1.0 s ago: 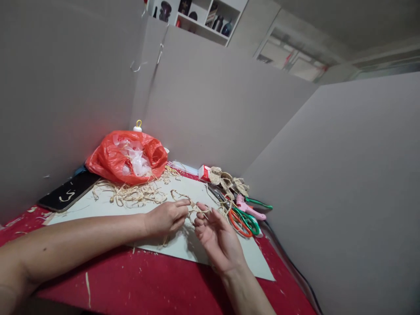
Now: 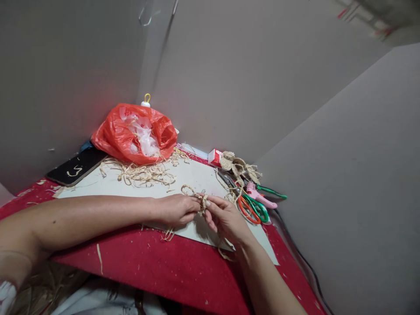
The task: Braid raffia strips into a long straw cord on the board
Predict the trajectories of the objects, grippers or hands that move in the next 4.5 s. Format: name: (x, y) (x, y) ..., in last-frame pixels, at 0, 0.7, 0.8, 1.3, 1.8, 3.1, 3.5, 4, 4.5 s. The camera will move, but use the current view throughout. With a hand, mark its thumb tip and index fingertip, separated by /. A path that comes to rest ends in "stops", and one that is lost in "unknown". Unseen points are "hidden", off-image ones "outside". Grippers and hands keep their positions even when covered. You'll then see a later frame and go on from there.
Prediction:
braided raffia cord with loose ends: (203, 203) (212, 206) (215, 205) (218, 199) (210, 197) (195, 179) (194, 178) (192, 173) (195, 178)
left hand: (194, 216)/(201, 222) (198, 216)/(198, 220) (197, 215)/(194, 219) (196, 210)/(196, 214) unknown
right hand: (204, 202)/(196, 196) (216, 201)/(220, 208) (219, 203)/(225, 210) (225, 184)/(236, 196) (223, 177)/(226, 180) (192, 156)/(193, 157) (195, 163)/(191, 162) (200, 172)/(199, 180) (229, 194)/(232, 203)

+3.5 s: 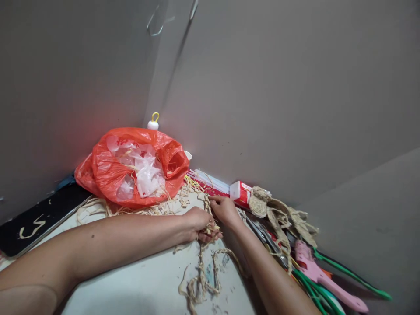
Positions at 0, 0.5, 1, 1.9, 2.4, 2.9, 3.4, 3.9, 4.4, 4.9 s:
braided raffia cord with loose ends: (209, 229) (207, 227) (210, 235) (216, 236) (232, 222) (216, 221) (212, 221) (214, 221) (212, 221) (216, 223)
left hand: (214, 225)/(216, 224) (214, 224)/(217, 224) (216, 224)/(218, 222) (214, 218)/(216, 220) (218, 219)/(217, 217) (222, 222)/(221, 220) (215, 219)/(218, 224) (221, 221)/(217, 226) (221, 223)/(213, 227) (225, 225)/(214, 224)
right hand: (211, 202)/(206, 199) (219, 229)/(217, 240) (271, 283)/(276, 298) (225, 242)/(226, 241) (266, 267)/(266, 280) (230, 207)/(228, 204) (215, 210)/(215, 220) (214, 220)/(213, 224) (213, 222)/(214, 225) (218, 225)/(220, 228)

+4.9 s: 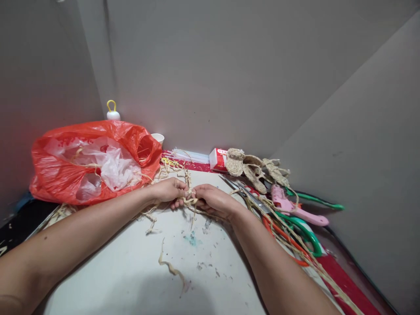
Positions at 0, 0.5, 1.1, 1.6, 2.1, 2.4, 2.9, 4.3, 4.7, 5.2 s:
left hand: (196, 195)/(188, 198) (196, 193)/(190, 196) (195, 197)/(191, 202) (193, 196)/(192, 204) (188, 194)/(184, 201) (187, 196)/(184, 203) (187, 229)/(184, 234) (189, 191)/(188, 197) (190, 193)/(188, 198) (190, 190)/(183, 193)
right hand: (194, 197)/(195, 199) (201, 189)/(203, 192) (216, 176)/(214, 178) (189, 191)/(195, 200) (189, 192)/(194, 198) (186, 192)/(195, 197) (188, 189)/(193, 194) (187, 195)/(188, 201) (193, 195)/(195, 201) (188, 197)/(187, 206)

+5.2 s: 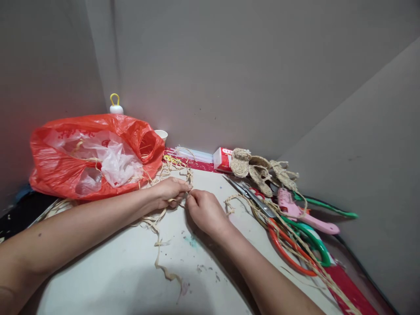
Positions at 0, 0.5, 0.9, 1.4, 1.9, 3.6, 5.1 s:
short wavy raffia strip: (167, 275) (145, 295) (197, 204) hidden hidden hidden hidden
left hand: (193, 189)/(185, 192) (194, 187)/(188, 192) (195, 188)/(190, 194) (191, 195)/(189, 198) (188, 191)/(194, 184) (177, 174)/(182, 174) (196, 192)/(194, 199)
right hand: (189, 197)/(188, 206) (156, 288)/(166, 295) (192, 182)/(192, 190) (188, 190)/(198, 198) (188, 188)/(194, 196) (194, 192)/(196, 197) (192, 196)/(193, 202)

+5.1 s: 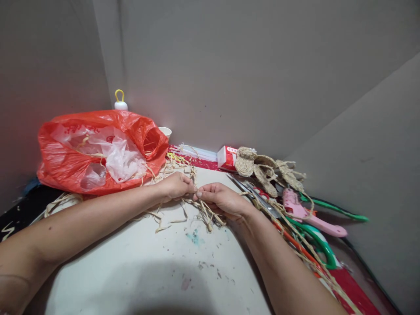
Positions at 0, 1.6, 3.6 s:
thin raffia strip: hidden (140, 176) (143, 138)
right hand: (195, 193)/(196, 200) (141, 179)/(148, 183) (134, 140)/(143, 140)

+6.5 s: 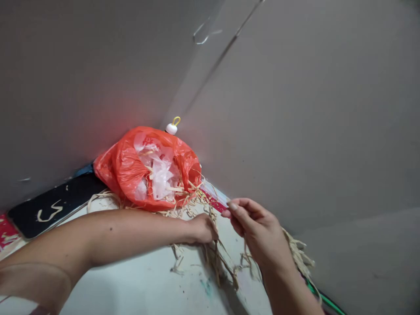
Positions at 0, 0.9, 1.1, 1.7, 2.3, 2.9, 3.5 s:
braided raffia cord with loose ends: (215, 238) (226, 240) (226, 241) (224, 242) (226, 242) (224, 243) (227, 247)
thin raffia strip: (211, 198) (225, 237) (226, 237) (225, 235) (226, 236) (225, 237) (227, 241)
left hand: (227, 227)/(223, 232) (229, 234)/(223, 236) (228, 235)/(223, 238) (227, 236)/(221, 239) (228, 237)/(226, 238) stops
right hand: (228, 205)/(225, 206) (229, 238)/(231, 245) (230, 238)/(232, 247) (228, 240)/(221, 243) (230, 239)/(223, 242) (229, 244)/(222, 243) (230, 241)/(229, 254)

